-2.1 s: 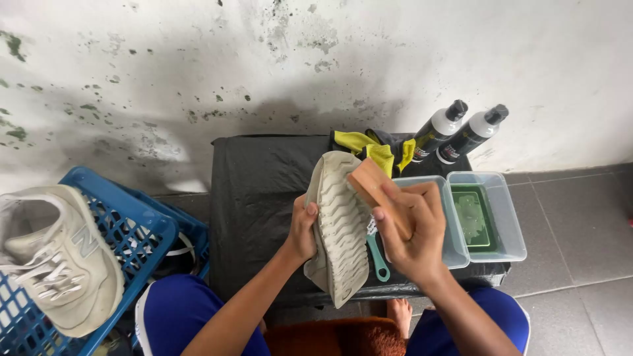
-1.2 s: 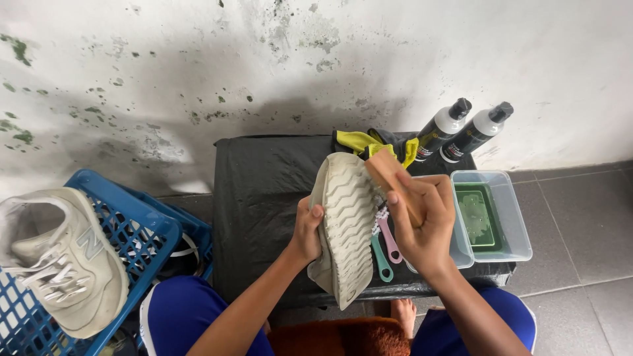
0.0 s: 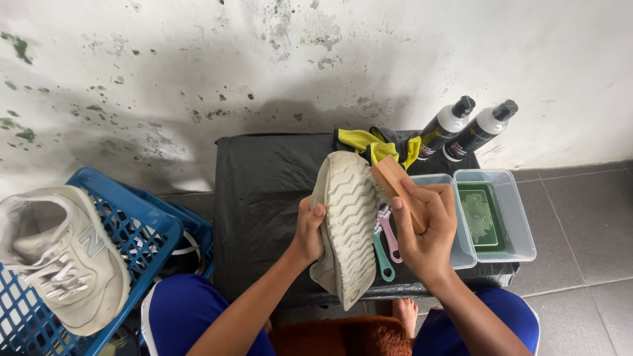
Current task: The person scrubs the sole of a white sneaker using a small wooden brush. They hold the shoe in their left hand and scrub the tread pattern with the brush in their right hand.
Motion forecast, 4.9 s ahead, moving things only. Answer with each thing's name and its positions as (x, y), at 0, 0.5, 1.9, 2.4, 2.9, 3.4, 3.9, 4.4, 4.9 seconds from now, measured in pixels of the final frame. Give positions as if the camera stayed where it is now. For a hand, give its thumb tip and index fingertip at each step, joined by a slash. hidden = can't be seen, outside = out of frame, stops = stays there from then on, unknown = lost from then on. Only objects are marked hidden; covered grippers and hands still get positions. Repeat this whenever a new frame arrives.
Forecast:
wooden brush: (400, 193) (391, 205) (390, 201) (385, 198) (384, 196) (388, 184) (390, 176) (389, 175) (386, 183)
left hand: (319, 209)/(350, 204) (318, 210)/(348, 207) (333, 222)/(350, 217) (336, 218)/(349, 216) (335, 220)/(351, 213) (337, 220)/(353, 215) stops
right hand: (397, 200)/(407, 188) (388, 215)/(397, 201) (386, 212)/(397, 192) (382, 216)/(392, 191) (380, 211)/(390, 187) (383, 197)/(391, 173) (384, 188)/(395, 167) (383, 187)/(395, 164) (383, 195)/(389, 172)

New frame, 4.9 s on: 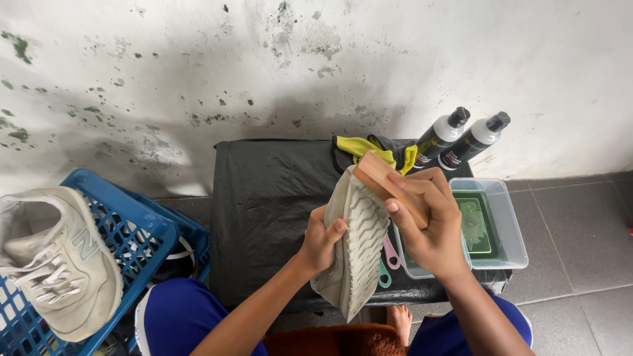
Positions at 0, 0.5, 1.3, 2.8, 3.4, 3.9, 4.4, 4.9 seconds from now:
wooden brush: (391, 189) (398, 179) (394, 189) (394, 198) (396, 197) (404, 188) (398, 185) (397, 189)
right hand: (388, 201)/(393, 178) (392, 186)/(402, 171) (387, 199)/(398, 182) (389, 210)/(397, 188) (392, 207)/(401, 189) (401, 198)/(409, 181) (393, 198)/(403, 176) (392, 202)/(401, 180)

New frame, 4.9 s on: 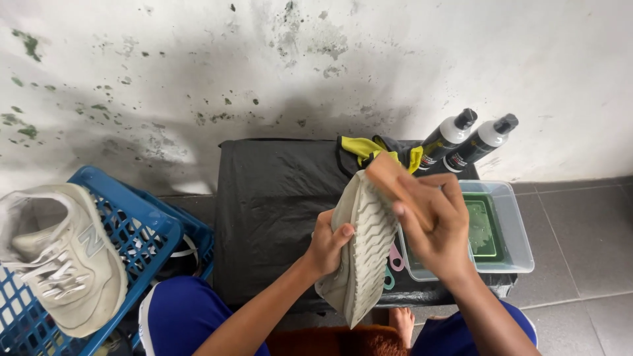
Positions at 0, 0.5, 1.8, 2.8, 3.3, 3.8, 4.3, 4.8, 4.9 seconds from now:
wooden brush: (401, 191) (398, 198) (390, 229) (400, 203) (397, 205) (410, 187) (408, 193) (404, 198) (407, 192)
left hand: (349, 228)/(360, 230) (348, 227)/(357, 232) (344, 224)/(359, 228) (341, 221)/(355, 229) stops
right hand: (395, 204)/(405, 182) (392, 213)/(401, 186) (384, 250)/(392, 219) (393, 216)/(404, 191) (390, 222)/(399, 194) (403, 196)/(412, 175) (405, 202)/(412, 184) (398, 209)/(404, 185) (401, 201)/(408, 181)

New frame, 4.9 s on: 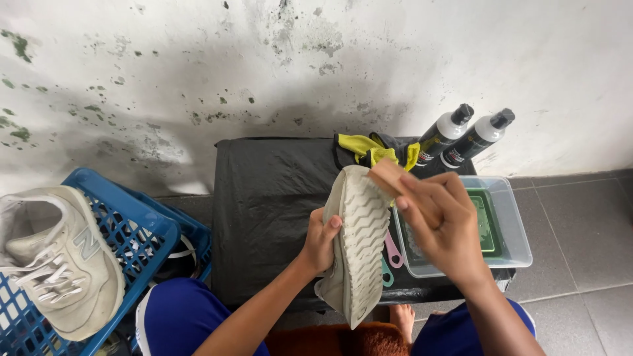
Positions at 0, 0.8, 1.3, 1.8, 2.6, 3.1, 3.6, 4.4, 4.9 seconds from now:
wooden brush: (405, 192) (405, 201) (410, 194) (406, 202) (383, 228) (384, 230) (394, 218) (394, 218) (402, 207)
right hand: (399, 201)/(406, 180) (401, 212)/(407, 191) (403, 201)/(411, 183) (402, 208)/(408, 188) (377, 246)/(384, 217) (377, 249)/(384, 219) (388, 228)/(399, 206) (389, 231)/(396, 208) (396, 212)/(405, 194)

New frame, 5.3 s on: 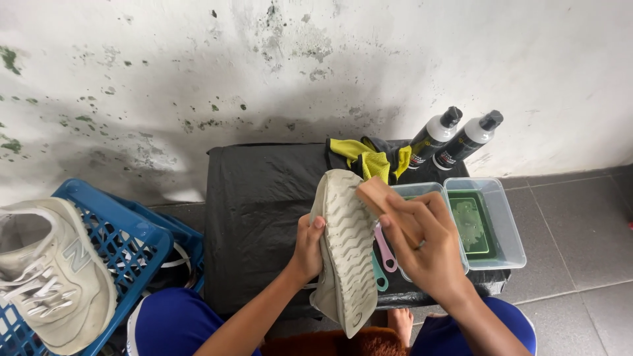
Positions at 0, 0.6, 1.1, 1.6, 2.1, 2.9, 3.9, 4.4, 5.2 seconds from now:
wooden brush: (391, 212) (386, 212) (384, 212) (374, 229) (364, 238) (377, 225) (369, 238) (380, 216) (371, 232)
left hand: (318, 219)/(343, 229) (310, 216)/(338, 220) (309, 217)/(336, 221) (313, 220)/(334, 222) (314, 220)/(338, 217) (317, 217)/(335, 222) (308, 215)/(334, 215) (310, 212)/(332, 220) (308, 212)/(333, 214)
right hand: (385, 219)/(392, 198) (379, 224)/(387, 200) (378, 221)/(388, 201) (368, 241)/(378, 216) (356, 265)/(365, 229) (369, 241)/(381, 215) (361, 256)/(370, 229) (371, 228)/(382, 204) (363, 251)/(371, 221)

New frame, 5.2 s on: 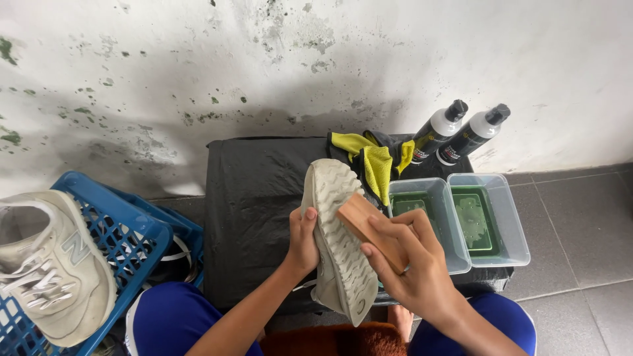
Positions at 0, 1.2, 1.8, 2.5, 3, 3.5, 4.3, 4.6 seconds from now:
wooden brush: (374, 231) (381, 217) (377, 223) (370, 227) (374, 224) (375, 223) (366, 240) (369, 233)
left hand: (310, 209)/(335, 212) (305, 207)/(333, 212) (295, 207)/(330, 203) (286, 204)/(327, 198) (294, 202)/(330, 204) (299, 206)/(329, 205) (304, 207)/(331, 208) (305, 207)/(329, 208)
right hand: (365, 251)/(373, 220) (373, 229)/(382, 208) (370, 238)/(379, 212) (364, 247)/(371, 220) (366, 238)/(374, 214) (368, 237)/(377, 210) (363, 258)/(368, 229) (364, 251)/(371, 224)

